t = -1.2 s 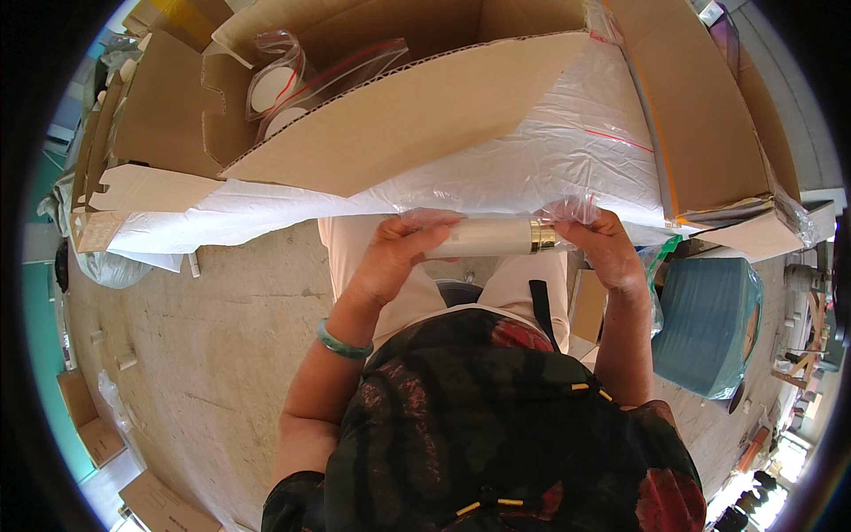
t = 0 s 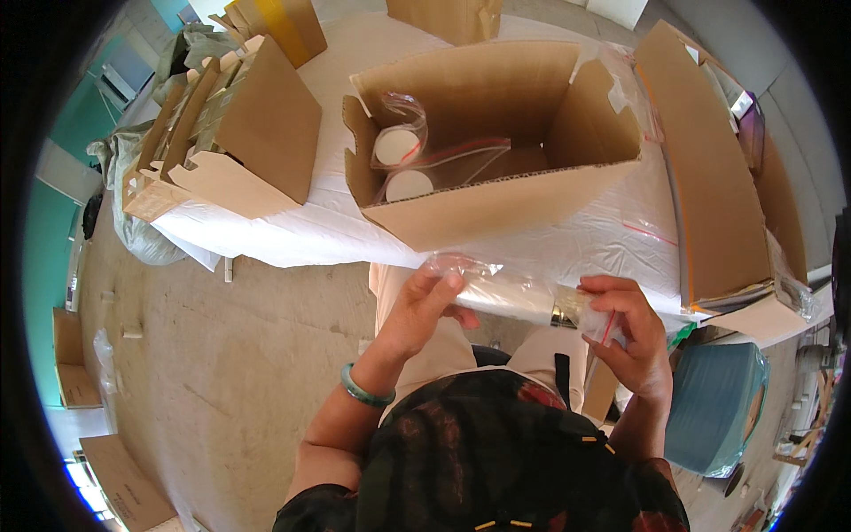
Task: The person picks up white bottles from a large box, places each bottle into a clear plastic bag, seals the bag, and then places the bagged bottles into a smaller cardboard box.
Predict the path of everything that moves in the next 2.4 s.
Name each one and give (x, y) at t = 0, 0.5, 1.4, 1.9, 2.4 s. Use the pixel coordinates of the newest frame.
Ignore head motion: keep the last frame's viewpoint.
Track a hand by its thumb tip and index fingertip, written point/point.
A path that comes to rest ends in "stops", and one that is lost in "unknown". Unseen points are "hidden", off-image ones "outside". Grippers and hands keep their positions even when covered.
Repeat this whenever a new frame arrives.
white bottle with gold collar in clear plastic bag: (519, 297) (609, 253) (397, 103) (409, 119) (403, 111)
left hand: (458, 278)/(472, 262) (444, 319)/(463, 287) (436, 244)/(398, 190) (436, 238)/(406, 188) (433, 244)/(402, 196)
right hand: (587, 346)/(598, 303) (742, 267)/(746, 206) (419, 99)/(406, 88) (422, 122)/(401, 120) (409, 98)/(393, 82)

